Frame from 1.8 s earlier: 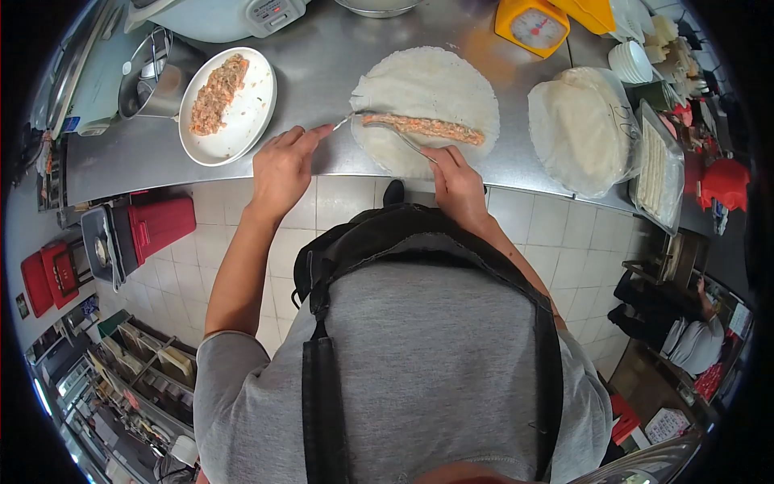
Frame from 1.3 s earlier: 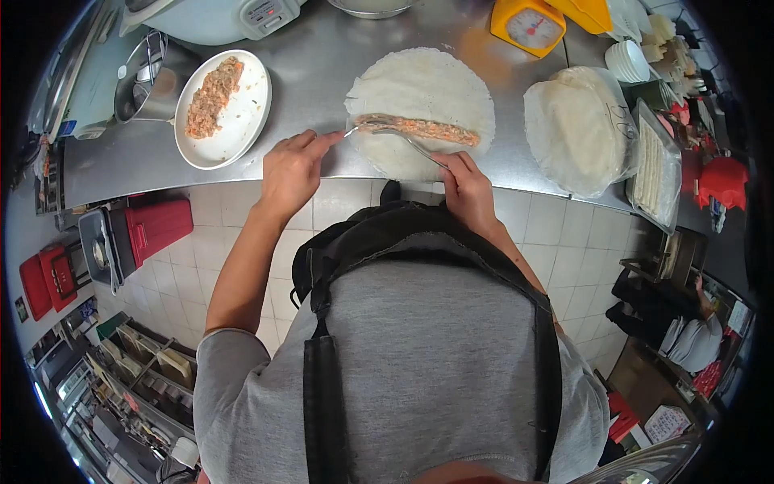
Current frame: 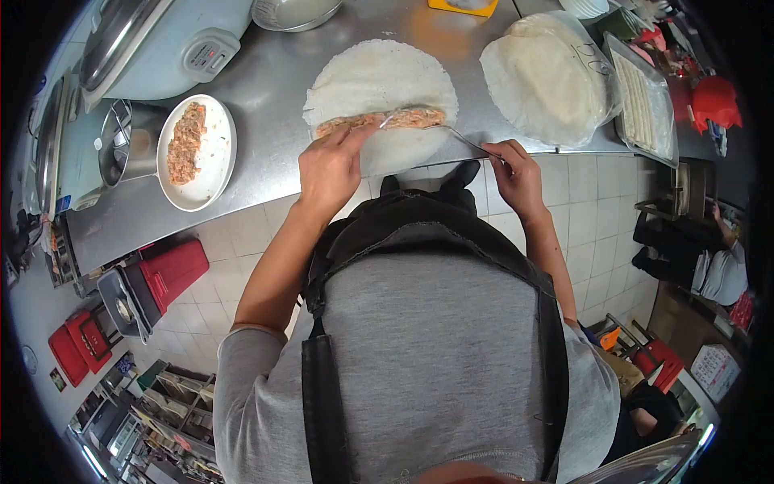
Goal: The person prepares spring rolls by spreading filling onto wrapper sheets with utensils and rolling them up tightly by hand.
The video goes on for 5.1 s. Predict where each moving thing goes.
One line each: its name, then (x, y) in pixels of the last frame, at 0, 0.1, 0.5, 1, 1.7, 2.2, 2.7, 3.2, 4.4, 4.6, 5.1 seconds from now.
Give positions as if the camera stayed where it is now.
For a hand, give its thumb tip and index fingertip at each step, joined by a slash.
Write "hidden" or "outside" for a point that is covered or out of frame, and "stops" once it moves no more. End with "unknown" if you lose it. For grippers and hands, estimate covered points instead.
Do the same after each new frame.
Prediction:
metal fork: (386, 120) (395, 122) (401, 122) (342, 117) (297, 141) (200, 183) stops
metal fork: (461, 137) (465, 135) (465, 137) (434, 141) (367, 142) (219, 165) stops
left hand: (351, 147)/(373, 124) (359, 148)/(381, 128) (362, 149)/(387, 128) (314, 146)/(332, 124) (269, 175)/(279, 153) (203, 199)/(196, 186) (306, 159)/(303, 138) (322, 140)/(323, 119) (421, 75)/(440, 82) (411, 64)/(439, 65) outside
right hand: (492, 156)/(485, 146) (494, 155)/(487, 145) (492, 155)/(483, 143) (465, 159)/(456, 147) (400, 156)/(387, 145) (224, 189)/(224, 172) (456, 113)/(452, 94) (454, 109)/(459, 100) (460, 116)/(457, 101) (459, 121)/(453, 103) (454, 123)/(450, 101)

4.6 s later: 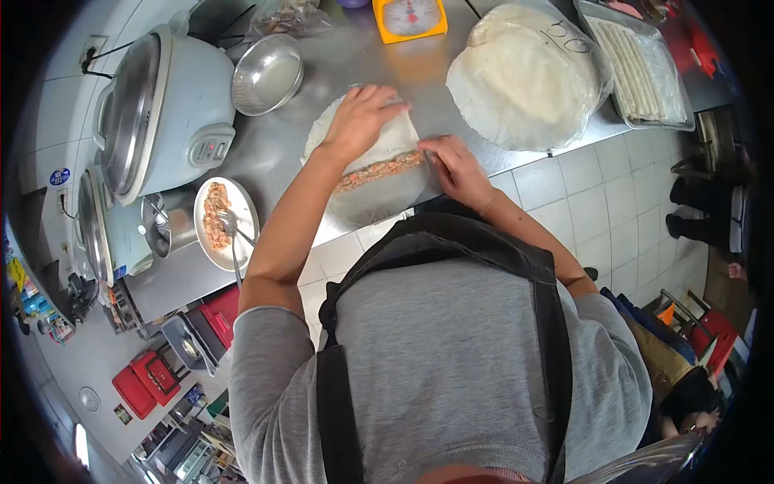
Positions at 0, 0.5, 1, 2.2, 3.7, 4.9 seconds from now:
left hand: (377, 115)/(403, 107) (257, 74)/(271, 62) (364, 133)/(397, 126) (373, 130)/(411, 120) (296, 180)/(316, 155) (290, 200)/(300, 186)
right hand: (433, 158)/(421, 144) (429, 162)/(418, 144) (429, 165)/(418, 146) (428, 165)/(417, 147) (363, 132)/(350, 123) (343, 167)/(322, 162)

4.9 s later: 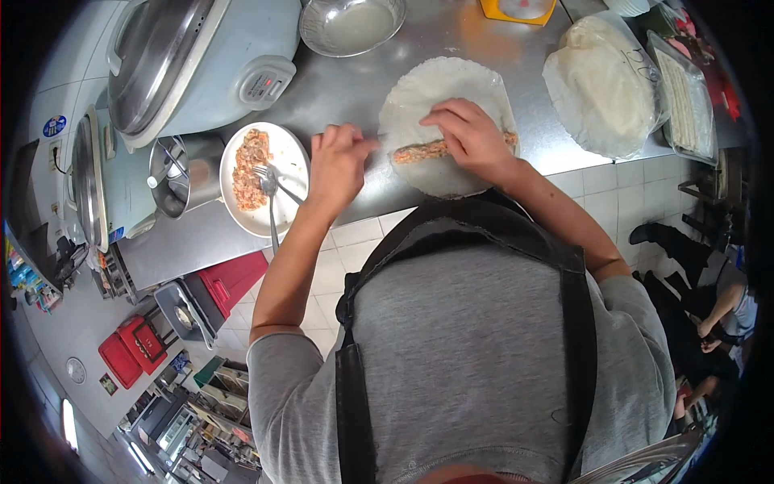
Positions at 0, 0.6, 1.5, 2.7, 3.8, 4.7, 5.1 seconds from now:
left hand: (364, 158)/(378, 145) (387, 165)/(384, 163) (390, 164)/(380, 156) (376, 160)/(377, 150) (385, 148)/(389, 141) (370, 119)/(384, 108) (386, 124)/(391, 106)
right hand: (446, 133)/(427, 122) (441, 198)/(423, 194) (430, 211)/(418, 206) (420, 190)/(400, 172) (416, 183)/(399, 165) (416, 188)/(401, 170) (415, 187)/(403, 171)

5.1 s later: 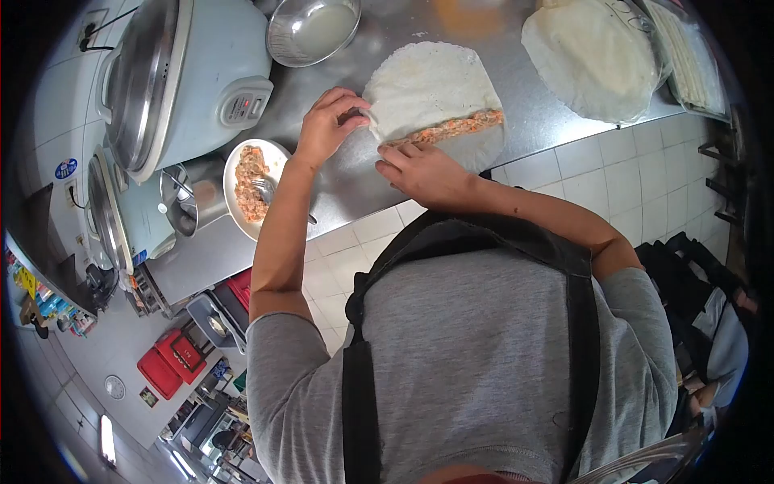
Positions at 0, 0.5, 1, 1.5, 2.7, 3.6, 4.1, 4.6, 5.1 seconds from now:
left hand: (365, 122)/(367, 104) (369, 115)/(348, 106) (372, 116)/(362, 110) (370, 113)/(371, 107) (363, 120)/(364, 112) (368, 147)/(376, 145) (375, 135)/(385, 132) (371, 128)/(373, 125) (372, 108)/(371, 104)

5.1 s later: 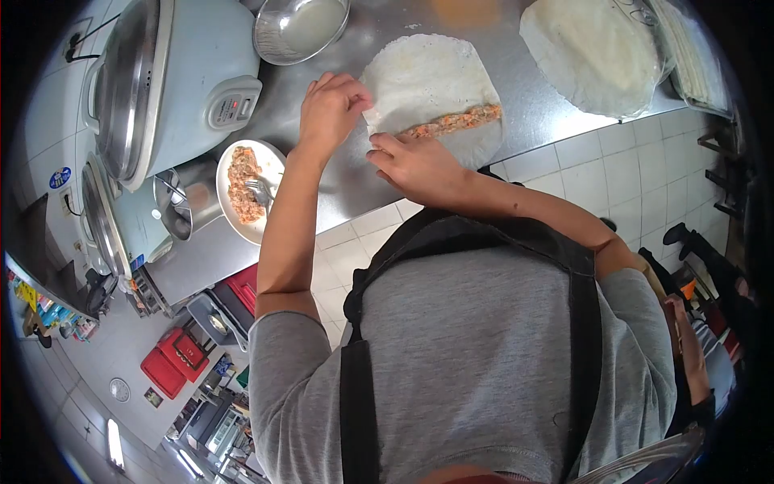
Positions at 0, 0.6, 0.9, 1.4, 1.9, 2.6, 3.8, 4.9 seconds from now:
left hand: (364, 104)/(363, 101) (353, 117)/(350, 108) (364, 116)/(358, 103) (363, 118)/(359, 112) (317, 41)/(318, 22) (403, 111)/(387, 75) (328, 11)/(310, 14) (430, 96)/(421, 73)
right hand: (385, 174)/(379, 160) (522, 122)/(511, 105) (542, 100)/(533, 87) (562, 84)/(551, 72) (541, 74)/(533, 61) (535, 67)/(526, 57) stops

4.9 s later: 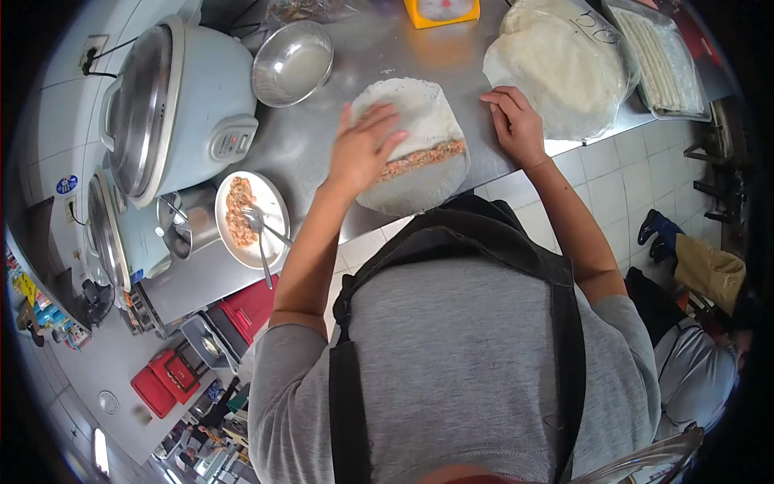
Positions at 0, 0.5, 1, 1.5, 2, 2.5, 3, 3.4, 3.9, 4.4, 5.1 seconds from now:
round spring roll wrapper with filling: (406, 146) (406, 146) (405, 146) (405, 146) (403, 145) (404, 142) (407, 142) (408, 139) (405, 143) (404, 144) (400, 127)
left hand: (399, 136)/(392, 115) (349, 209)/(350, 198) (364, 215)/(370, 198) (366, 214)/(368, 204) (376, 207)/(372, 203) (367, 200)/(363, 195) (363, 200)/(364, 197) (365, 201)/(362, 196) (364, 200)/(363, 193) (360, 192)/(357, 187) (347, 167)/(345, 165)
right hand: (493, 106)/(486, 99) (475, 169)/(467, 159) (472, 180)/(461, 169) (464, 171)/(461, 166) (437, 203)/(432, 190) (431, 194)/(420, 188) (465, 179)/(463, 170) (466, 170)/(462, 165) (461, 169)/(456, 161) (464, 162)/(460, 157) (453, 130)/(454, 127)

